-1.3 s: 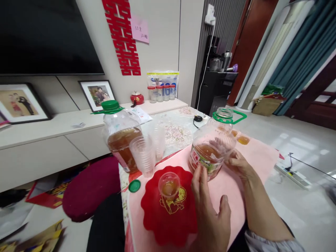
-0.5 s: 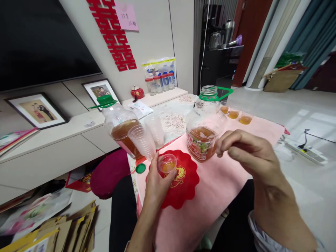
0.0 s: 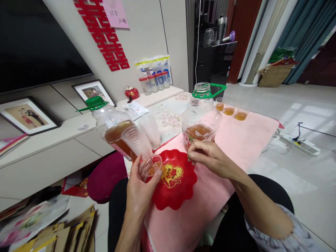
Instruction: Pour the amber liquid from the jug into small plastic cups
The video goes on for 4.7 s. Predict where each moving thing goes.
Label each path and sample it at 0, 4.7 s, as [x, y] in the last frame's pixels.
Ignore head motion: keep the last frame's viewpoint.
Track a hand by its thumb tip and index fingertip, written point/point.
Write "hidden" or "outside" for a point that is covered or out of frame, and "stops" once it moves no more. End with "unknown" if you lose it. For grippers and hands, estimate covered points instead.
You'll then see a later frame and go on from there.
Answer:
small clear plastic cup: [152, 167] [255, 119]

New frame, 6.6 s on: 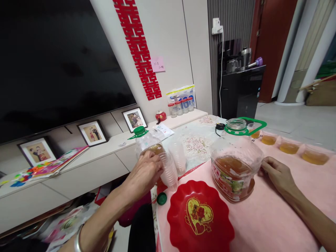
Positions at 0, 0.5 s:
left hand: [162, 167]/[157, 176] [157, 162]/[160, 167]

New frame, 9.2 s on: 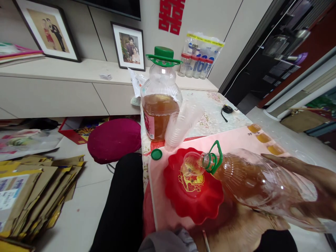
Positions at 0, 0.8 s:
left hand: [302, 215]/[288, 197] [313, 232]/[281, 193]

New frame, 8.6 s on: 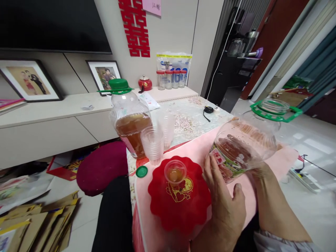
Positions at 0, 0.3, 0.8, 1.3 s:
left hand: [234, 191]/[212, 157] [226, 198]/[214, 162] [182, 178]/[160, 154] [187, 182]/[164, 154]
right hand: [221, 175]/[216, 152] [242, 166]/[234, 144] [268, 162]/[261, 152] [237, 205]/[230, 212]

